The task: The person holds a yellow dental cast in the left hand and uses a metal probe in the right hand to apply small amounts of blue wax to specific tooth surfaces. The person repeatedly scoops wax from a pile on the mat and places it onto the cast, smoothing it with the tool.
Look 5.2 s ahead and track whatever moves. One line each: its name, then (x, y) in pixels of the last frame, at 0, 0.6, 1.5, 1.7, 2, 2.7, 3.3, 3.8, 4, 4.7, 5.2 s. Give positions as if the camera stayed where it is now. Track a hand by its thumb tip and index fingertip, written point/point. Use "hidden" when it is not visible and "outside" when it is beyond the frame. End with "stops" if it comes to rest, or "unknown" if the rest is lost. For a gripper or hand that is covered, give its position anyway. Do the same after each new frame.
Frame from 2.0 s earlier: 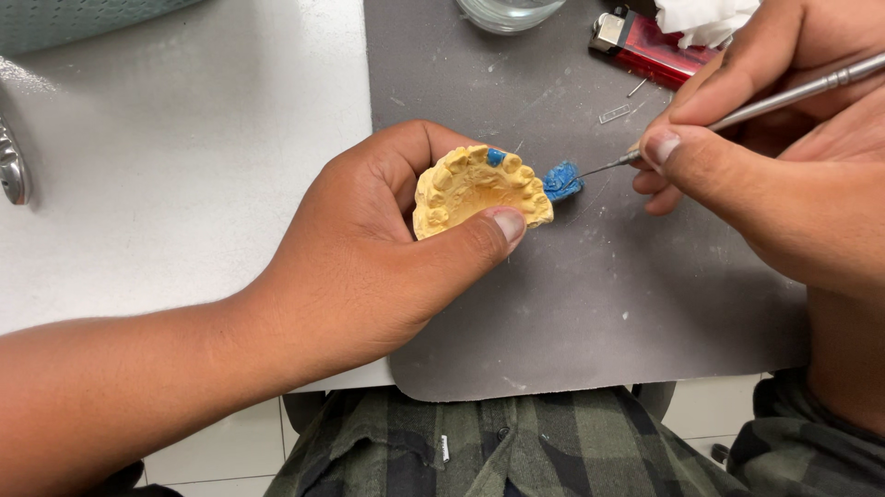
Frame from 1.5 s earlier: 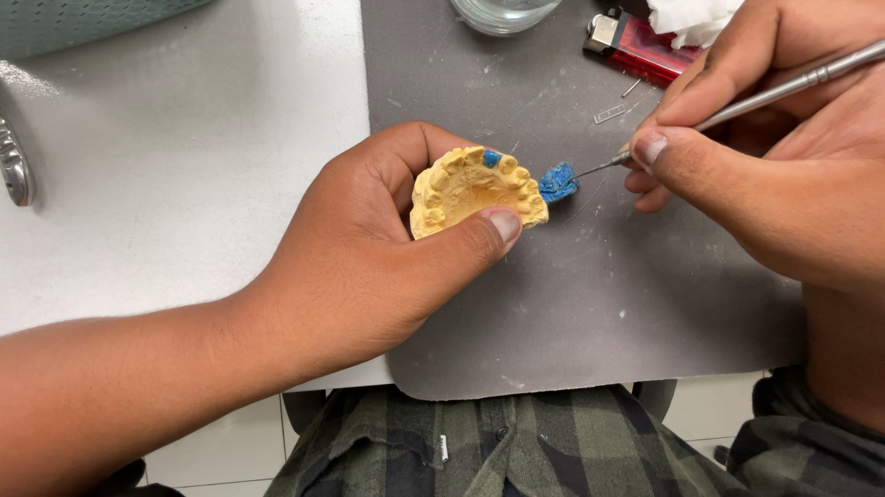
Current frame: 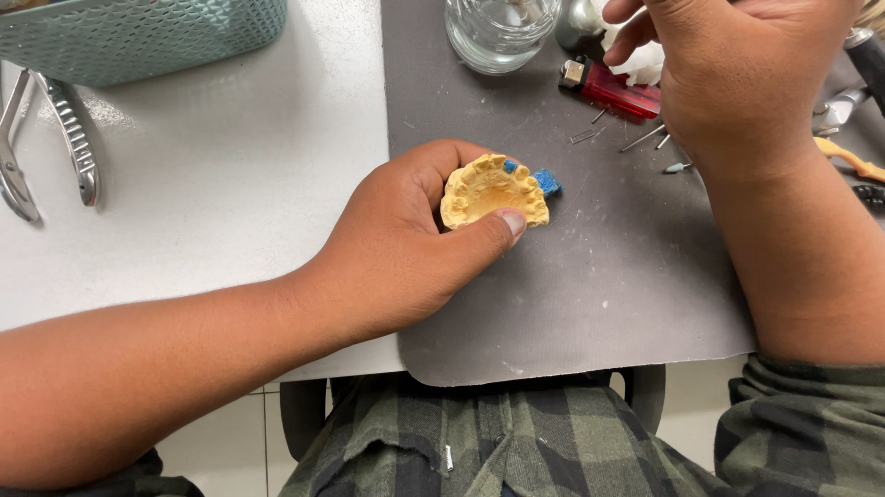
yellow dental cast: (492, 192) (488, 181) (482, 194) (481, 197) (482, 202) (483, 209) (481, 211) (478, 209) (476, 209) (465, 189) (433, 109)
metal dental probe: hidden (691, 86) (660, 162) (662, 165) (663, 174) (644, 183) (641, 183) (642, 180) (642, 180) (674, 154) outside
left hand: (516, 222)/(508, 190) (507, 213)/(504, 176) (505, 221)/(496, 190) (506, 226)/(499, 193) (509, 228)/(497, 193) (506, 237)/(498, 201) (502, 237)/(493, 204) (501, 234)/(492, 201) (499, 234)/(490, 202) (488, 216)/(479, 180) (448, 141)/(452, 104)
right hand: outside/(643, 11) (710, 100)/(682, 85) (637, 173)/(643, 150) (634, 174)/(639, 155) (636, 179)/(665, 153) (638, 198)/(652, 166) (632, 198)/(633, 164) (626, 196)/(637, 160) (627, 193)/(637, 161) (691, 175)/(715, 163) outside

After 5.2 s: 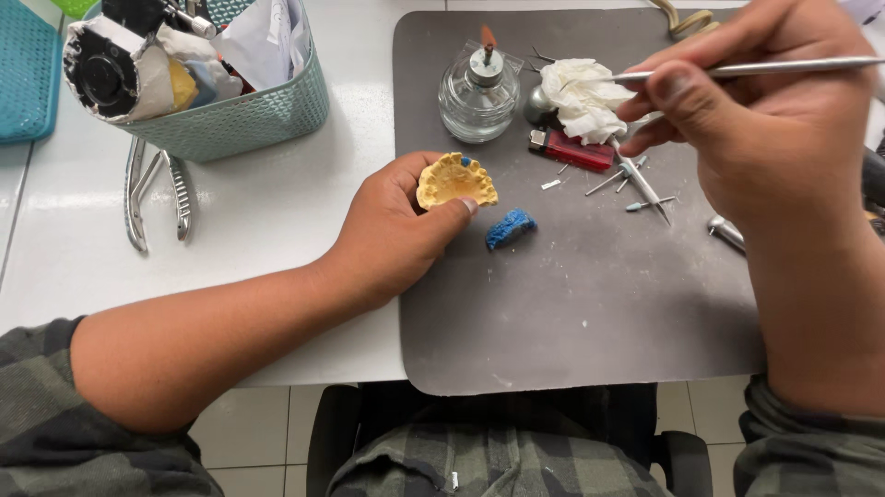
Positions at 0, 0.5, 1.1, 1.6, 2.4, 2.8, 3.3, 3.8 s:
yellow dental cast: (455, 182) (440, 171) (446, 163) (483, 172) (509, 200) (505, 198) (482, 193) (478, 246)
metal dental probe: (740, 70) (628, 124) (590, 140) (611, 104) (636, 10) (633, 20) (642, 95) (654, 200)
left hand: (467, 206)/(471, 178) (446, 191)/(469, 159) (453, 190)/(469, 158) (498, 199)/(503, 178) (516, 226)/(522, 228) (512, 213)/(521, 222) (491, 206)/(503, 215) (473, 229)/(475, 296)
right hand: (670, 72)/(676, 72) (564, 167)/(588, 159) (551, 167)/(568, 160) (542, 162)/(563, 153) (577, 3)/(582, 8) (578, 4)/(589, 7) (611, 18)/(589, 24) (631, 204)/(674, 162)

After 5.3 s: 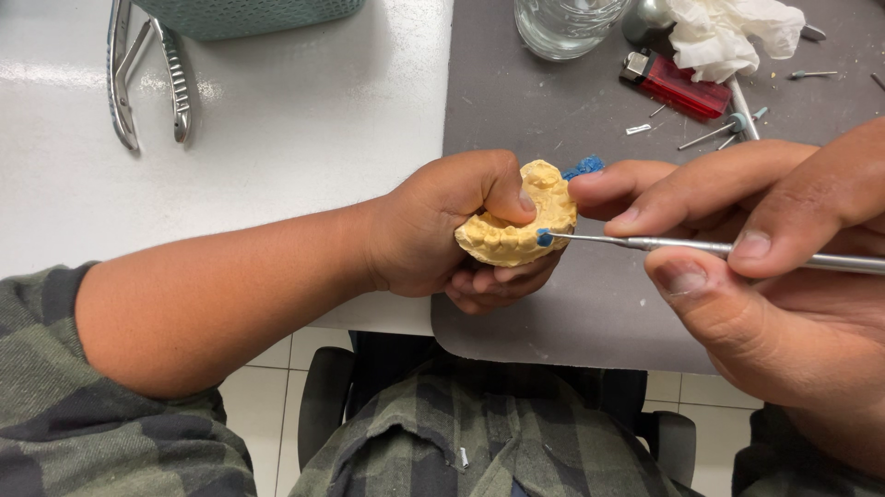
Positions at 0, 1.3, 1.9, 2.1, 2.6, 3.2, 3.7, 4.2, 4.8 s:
yellow dental cast: (523, 218) (512, 202) (503, 193) (499, 192) (511, 187) (521, 180) (520, 204) (515, 207) (512, 210)
metal dental probe: (726, 250) (766, 130) (722, 98) (719, 100) hidden hidden (737, 211) (722, 237) (716, 243)
left hand: (528, 197)/(486, 265) (509, 183)/(486, 250) (501, 177)/(479, 245) (498, 175)/(475, 244) (507, 171)/(482, 237) (518, 162)/(494, 233) (519, 185)/(492, 251) (517, 189)/(489, 258) (516, 192)/(493, 261)
right hand: (679, 241)/(745, 222) (694, 112)/(716, 107) (638, 136)/(667, 127) (636, 141)/(663, 128) (737, 9)/(715, 32) outside (737, 227)/(790, 207) (698, 246)/(727, 240) (681, 247)/(713, 230)

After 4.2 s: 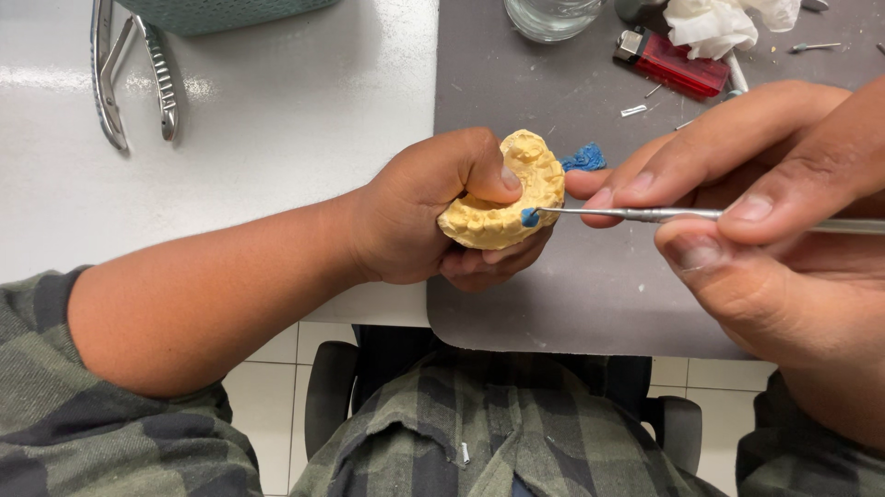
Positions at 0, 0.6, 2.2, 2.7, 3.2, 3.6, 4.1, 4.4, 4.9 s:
metal dental probe: (719, 217) (713, 223) (739, 43) (737, 83) (734, 135) (731, 188) (719, 227) stops
right hand: (696, 227)/(723, 220) (678, 229)/(709, 210) (669, 68)/(684, 76) unknown

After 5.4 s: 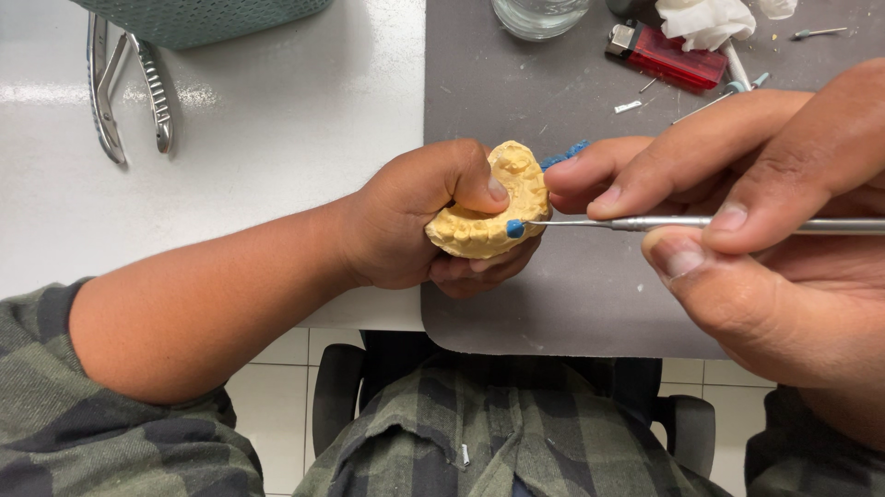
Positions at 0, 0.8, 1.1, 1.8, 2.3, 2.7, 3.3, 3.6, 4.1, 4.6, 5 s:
yellow dental cast: (495, 203) (488, 196) (487, 201) (490, 201) (500, 188) (502, 185) (505, 179) (491, 166) (482, 184) stops
metal dental probe: (708, 224) (777, 64) (708, 86) (704, 81) hidden hidden hidden (787, 35) (717, 208) (715, 214) (715, 217)
blue wax lump: (566, 153) (566, 153) (566, 153) (577, 162) (581, 169) stops
left hand: (496, 186)/(479, 254) (488, 180)/(478, 245) (487, 183)/(481, 250) (488, 185)/(481, 250) (497, 174)/(472, 241) (502, 172)/(474, 237) (502, 169)/(473, 227) (488, 153)/(462, 216) (489, 165)/(450, 238) (492, 169)/(458, 240) (491, 169)/(464, 238)
right hand: (675, 230)/(692, 207) (728, 51)/(700, 72) (649, 106)/(673, 115) (633, 117)/(659, 123) outside outside outside (772, 56)/(780, 7) (666, 220)/(703, 186) (658, 214)/(683, 186) (652, 219)/(671, 193)

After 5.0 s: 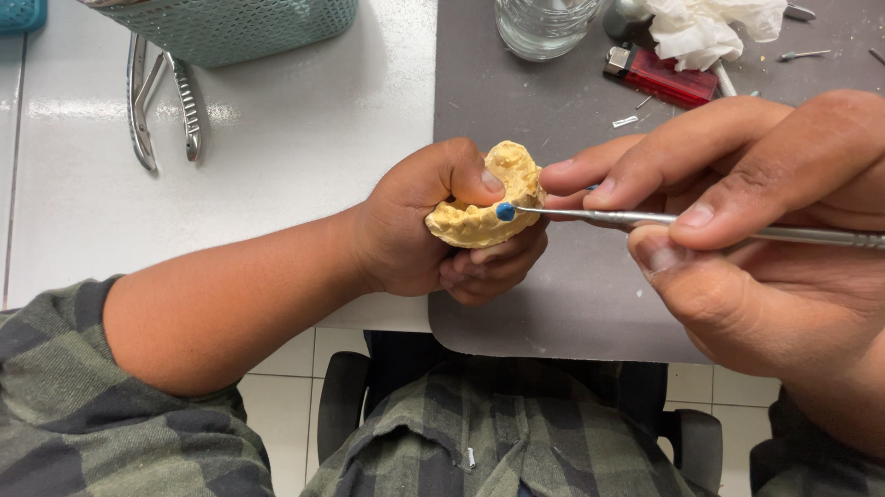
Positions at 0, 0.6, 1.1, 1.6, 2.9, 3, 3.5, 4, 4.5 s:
yellow dental cast: (491, 199) (493, 200) (495, 201) (485, 194) (495, 155) (495, 153) (497, 154) (504, 156) (515, 168)
metal dental probe: (705, 224) (706, 225) (706, 225) (744, 101) (755, 59) hidden hidden hidden outside
left hand: (497, 181)/(470, 246) (499, 182)/(470, 247) (501, 186)/(470, 248) (485, 177)/(458, 246) (485, 146)/(521, 201) (487, 145)/(520, 200) (492, 145)/(500, 197) (494, 147)/(504, 205) (511, 160)/(499, 223)
right hand: (648, 226)/(662, 201) (655, 224)/(671, 202) (660, 229)/(678, 204) (663, 118)/(679, 118) (691, 75)/(702, 81) (708, 48)/(709, 56) outside outside/(684, 20) outside/(709, 4)

